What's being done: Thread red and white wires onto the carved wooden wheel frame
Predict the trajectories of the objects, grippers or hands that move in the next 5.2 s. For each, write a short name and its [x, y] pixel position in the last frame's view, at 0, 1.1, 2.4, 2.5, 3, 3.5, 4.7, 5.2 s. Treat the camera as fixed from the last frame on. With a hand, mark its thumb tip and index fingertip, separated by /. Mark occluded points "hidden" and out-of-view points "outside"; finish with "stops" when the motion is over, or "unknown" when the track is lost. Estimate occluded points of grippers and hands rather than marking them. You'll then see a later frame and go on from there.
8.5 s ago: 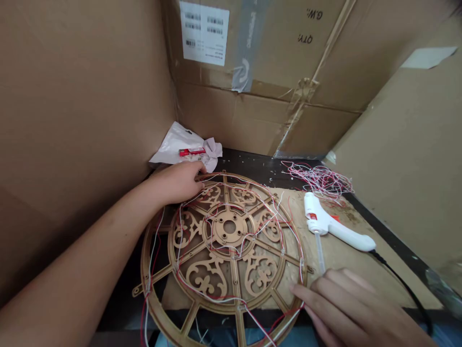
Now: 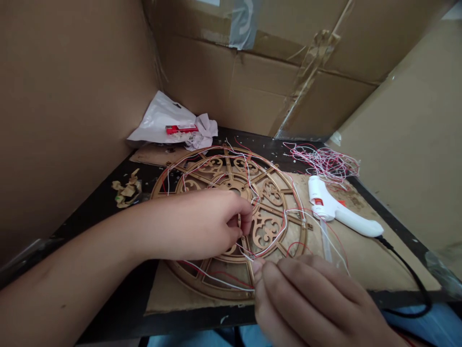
left hand: [238, 234]/[242, 242] [233, 254]/[239, 262] [236, 256]/[233, 262] [233, 258]/[232, 264] [232, 262]/[238, 265] [234, 256]/[239, 260] [234, 249]/[233, 256] [237, 245]/[232, 252]
right hand: [278, 295]/[247, 292] [278, 294]/[255, 290] [266, 267]/[261, 287] [268, 266]/[265, 291] [283, 279]/[252, 264] [276, 278]/[249, 264] [264, 267]/[246, 264] [267, 256]/[256, 256]

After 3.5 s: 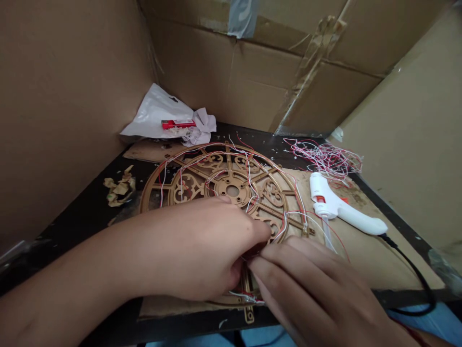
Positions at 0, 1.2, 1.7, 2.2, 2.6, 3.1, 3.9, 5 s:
red and white wire pair: [247, 257] [243, 255] [251, 254] [275, 237] [277, 238] [287, 247] [258, 264] [245, 245]
left hand: [233, 257]/[238, 261] [233, 249]/[231, 257] [236, 245]/[230, 253] [264, 227]/[249, 249] [254, 229]/[258, 245] [272, 233]/[275, 250] [232, 235]/[226, 243] [234, 234]/[233, 247]
right hand: [278, 281]/[249, 266] [264, 269]/[246, 265] [268, 257]/[256, 257] [278, 242]/[272, 249] [282, 244]/[277, 254] [283, 243]/[281, 263] [288, 279]/[272, 284] [273, 271]/[246, 262]

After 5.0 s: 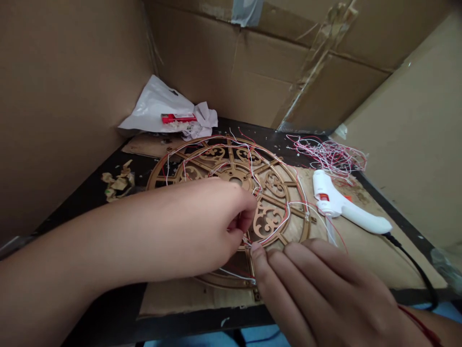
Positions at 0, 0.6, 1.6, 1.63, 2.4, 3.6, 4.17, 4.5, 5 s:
red and white wire pair: [248, 243] [253, 246] [249, 238] [249, 238] [246, 245] [251, 253] [252, 247] [250, 232] [252, 172]
left hand: [236, 231]/[235, 244] [242, 236]/[242, 244] [240, 222]/[253, 229] [239, 220]/[250, 229] [240, 241]/[242, 250] [237, 250]/[240, 255] [243, 229]/[244, 242] [247, 209]/[258, 222] [248, 130]/[257, 129]
right hand: [278, 271]/[248, 260] [282, 271]/[258, 266] [273, 278]/[251, 264] [273, 277]/[250, 264] [268, 279]/[249, 263] [282, 267]/[265, 284] [277, 261]/[259, 267] [271, 261]/[257, 259] [285, 262]/[270, 246]

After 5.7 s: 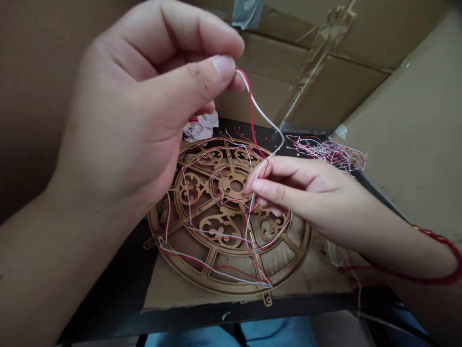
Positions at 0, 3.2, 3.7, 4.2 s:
red and white wire pair: [261, 145] [276, 180] [305, 182] [258, 183]
right hand: [244, 184]/[250, 201] [279, 130]/[276, 151] [375, 80]/[365, 95] [260, 191]/[259, 210]

